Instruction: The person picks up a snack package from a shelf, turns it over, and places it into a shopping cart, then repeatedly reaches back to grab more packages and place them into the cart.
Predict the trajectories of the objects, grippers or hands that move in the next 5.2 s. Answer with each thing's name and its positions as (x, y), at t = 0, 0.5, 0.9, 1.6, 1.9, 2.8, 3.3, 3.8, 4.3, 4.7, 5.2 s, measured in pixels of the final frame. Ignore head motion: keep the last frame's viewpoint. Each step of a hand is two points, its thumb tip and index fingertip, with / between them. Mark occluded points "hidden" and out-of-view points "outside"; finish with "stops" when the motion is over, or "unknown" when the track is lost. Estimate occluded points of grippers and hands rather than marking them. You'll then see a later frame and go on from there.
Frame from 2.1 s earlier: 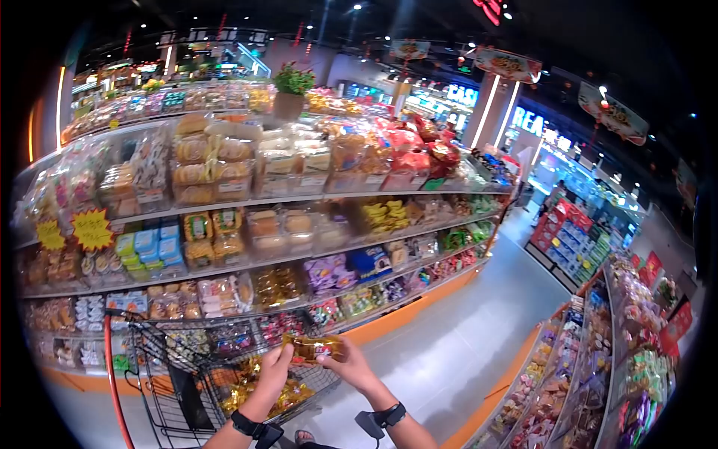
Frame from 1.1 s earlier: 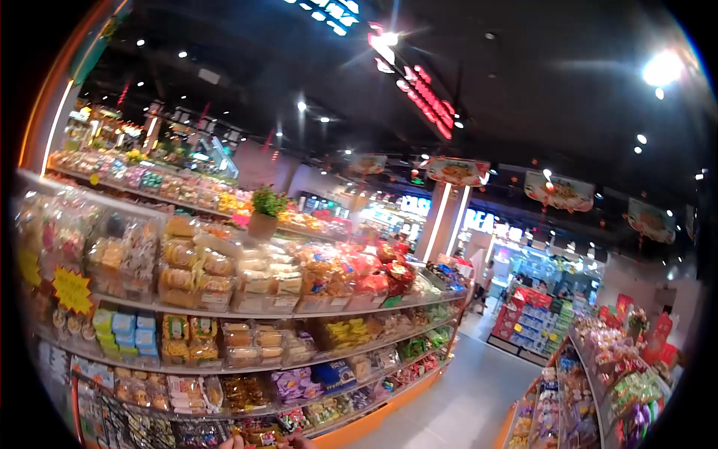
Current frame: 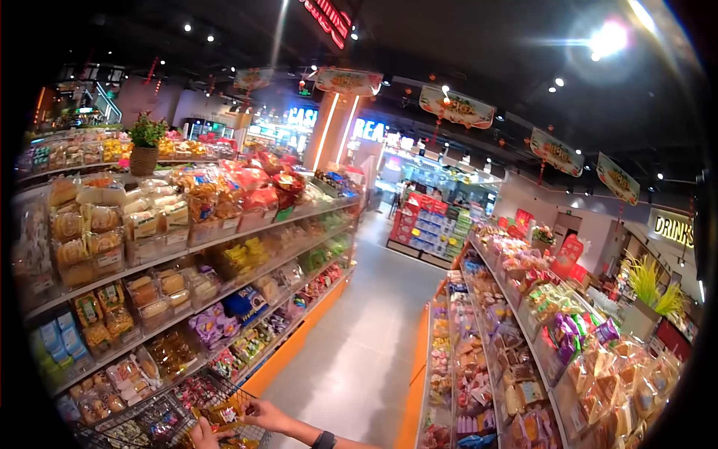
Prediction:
gold-wrapped snack package: (224, 414) (229, 399) (227, 386) (204, 370) (197, 369) (185, 351) (183, 351) (182, 354) hidden hidden hidden
gold-wrapped snack package: hidden hidden hidden hidden hidden hidden hidden hidden hidden (190, 444) (173, 439)
left hand: (204, 418)/(203, 413) (206, 399)/(201, 393) (211, 389)/(212, 392) (194, 373)/(199, 378) (190, 375)/(188, 375) (186, 357)/(185, 358) (185, 360)/(184, 359) (182, 361)/(180, 360) (177, 419)/(174, 419) outside outside
right hand: (240, 418)/(240, 412) (243, 398)/(244, 394) (242, 383)/(244, 380) (219, 370)/(217, 367) (206, 369)/(200, 357) (196, 351)/(197, 354) (192, 351)/(194, 355) (191, 347)/(190, 348) (191, 385)/(187, 380) (195, 441)/(184, 430) (180, 441)/(173, 435)

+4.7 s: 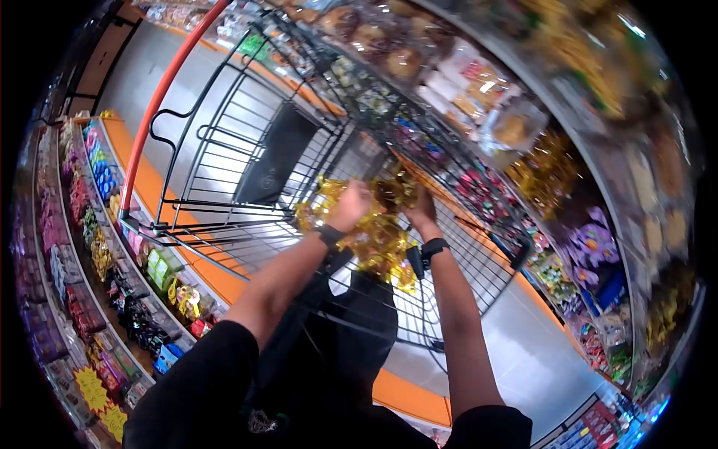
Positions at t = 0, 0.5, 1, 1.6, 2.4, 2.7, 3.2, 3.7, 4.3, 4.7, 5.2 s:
gold-wrapped snack package: (390, 195) (379, 184) (411, 251) (551, 341) (580, 292) (559, 258) (564, 198) (552, 183) (546, 175) (549, 169) (551, 181)
left hand: (369, 193)/(366, 186) (350, 181)/(353, 189) (391, 236)/(413, 226) (553, 323)/(546, 311) (601, 284)/(598, 258) (565, 256)/(559, 236) (542, 188)/(535, 181) (502, 178)/(501, 173) (481, 182)/(484, 178) (479, 170)/(477, 164) (538, 167)/(535, 169)
right hand: (398, 203)/(416, 183) (379, 197)/(388, 182) (414, 296)/(453, 247) (564, 358)/(564, 331) (595, 286)/(586, 273) (573, 262)/(574, 239) (551, 203)/(559, 191) (545, 184)/(549, 175) (533, 173)/(543, 172) (540, 163)/(549, 153) (533, 179)/(553, 159)

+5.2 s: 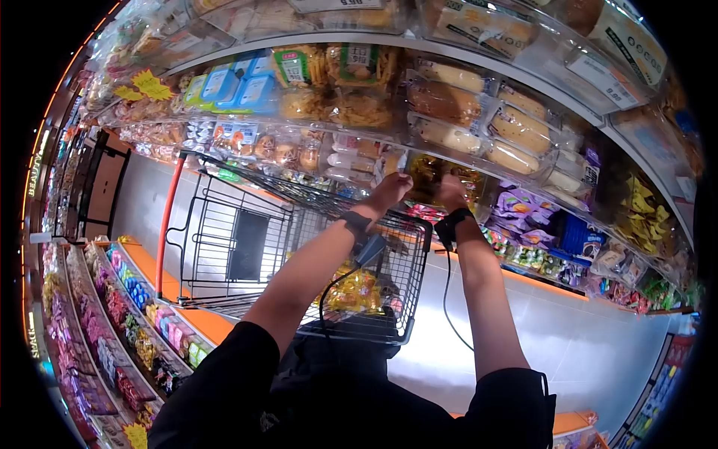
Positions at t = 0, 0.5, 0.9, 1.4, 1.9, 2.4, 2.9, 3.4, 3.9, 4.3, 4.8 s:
gold-wrapped snack package: hidden hidden hidden (319, 258) (315, 262) (298, 257) (301, 349) (272, 357) (262, 328) (228, 355) (218, 362)
left hand: (411, 181)/(412, 184) (335, 222)/(341, 218) (313, 254)/(315, 252) (311, 251)/(313, 247) (304, 260)/(308, 260) (281, 261)/(291, 251) (243, 329)/(263, 318) (228, 325)/(255, 306) (229, 323)/(253, 307) (230, 364)/(249, 346) (220, 366)/(237, 353)
right hand: (433, 190)/(444, 165) (381, 223)/(388, 216) (324, 255)/(334, 258) (322, 253)/(324, 257) (322, 256)/(330, 254) (309, 278)/(329, 249) (331, 377)/(340, 348) (291, 387)/(292, 364) (280, 324)/(282, 308) (191, 333)/(209, 329) (177, 341)/(196, 335)

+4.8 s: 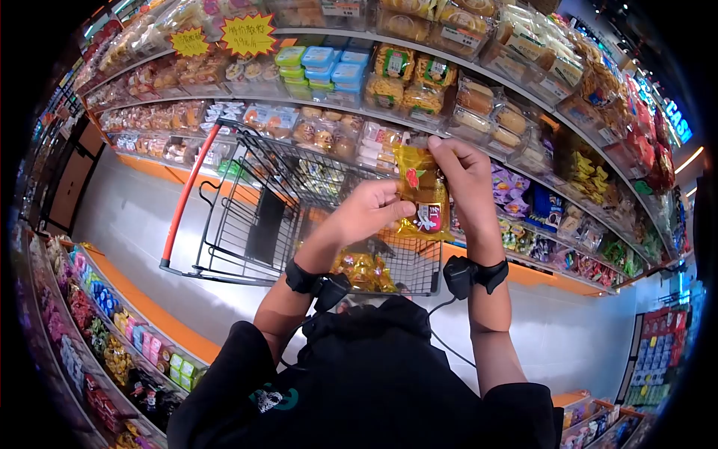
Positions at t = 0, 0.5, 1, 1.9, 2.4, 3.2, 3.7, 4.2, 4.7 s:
gold-wrapped snack package: (423, 193) (454, 192) (478, 175) (445, 169) (443, 169) (443, 174) hidden hidden hidden
left hand: (414, 208)/(421, 200) (443, 208)/(450, 197) (470, 189)/(470, 183) (436, 185)/(440, 179) (421, 193)/(422, 192) (416, 194)/(415, 190) (416, 192)/(417, 189) stops
right hand: (432, 142)/(424, 155) (461, 151)/(454, 159) (485, 142)/(479, 142) (448, 173)/(445, 163) (446, 173)/(455, 156) (446, 181)/(447, 170) (448, 174)/(448, 168) (446, 178)/(452, 176) (442, 175)/(450, 185)

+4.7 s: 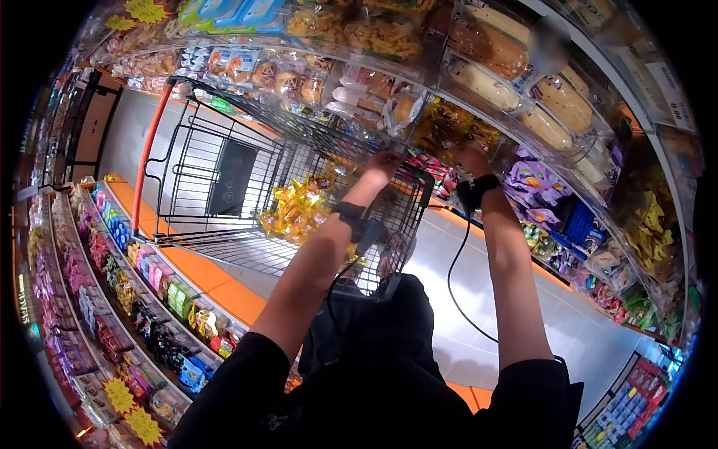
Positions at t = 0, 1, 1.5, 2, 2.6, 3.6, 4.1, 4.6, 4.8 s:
gold-wrapped snack package: hidden hidden (338, 235) (289, 197) (263, 254) (453, 158) (449, 137) stops
left hand: (403, 157)/(401, 158) (324, 208)/(327, 208) (337, 225)/(340, 230) (287, 185)/(296, 180) (233, 220)/(258, 199) (438, 153)/(437, 136) (427, 143)/(434, 124) (428, 145)/(431, 116) (429, 149)/(432, 117)
right hand: (446, 143)/(458, 157) (341, 201)/(350, 199) (346, 233)/(352, 236) (295, 211)/(308, 181) (309, 272)/(338, 226) (456, 170)/(467, 157) (447, 154)/(457, 139) (439, 152)/(467, 122) (431, 150)/(443, 125)

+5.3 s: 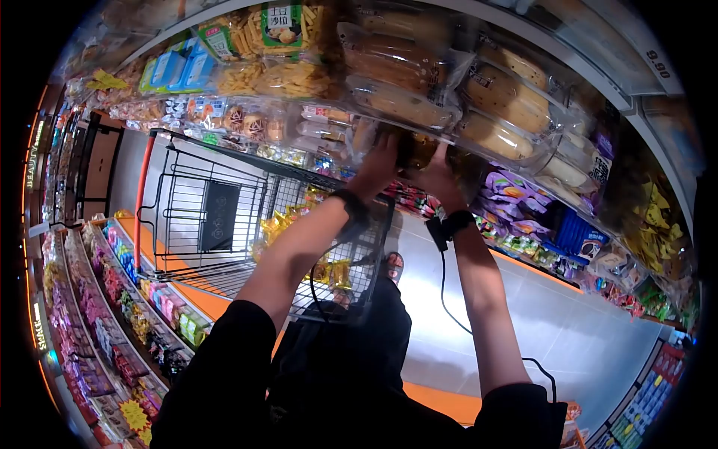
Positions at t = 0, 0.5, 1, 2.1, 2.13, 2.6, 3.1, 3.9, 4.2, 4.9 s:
gold-wrapped snack package: (415, 152) (415, 147) (418, 142) (421, 137) (421, 137) (421, 140) (417, 131) stops
gold-wrapped snack package: hidden hidden hidden hidden hidden hidden hidden (308, 244) (298, 227) (380, 184)
left hand: (399, 164)/(393, 134) (399, 144)/(407, 126) (400, 149)/(398, 124) (410, 171)/(410, 147) (410, 171)/(409, 146) (414, 170)/(408, 145) (353, 210)/(357, 205) (300, 253)/(301, 232) (299, 235)/(293, 212) (367, 175)/(373, 166)
right hand: (410, 165)/(426, 141) (420, 156)/(432, 132) (414, 147)/(435, 123) (427, 125)/(440, 111) (428, 125)/(441, 110) (418, 122)/(442, 108) (371, 175)/(370, 167) (311, 251)/(319, 235) (292, 223)/(300, 219) (382, 201)/(387, 184)

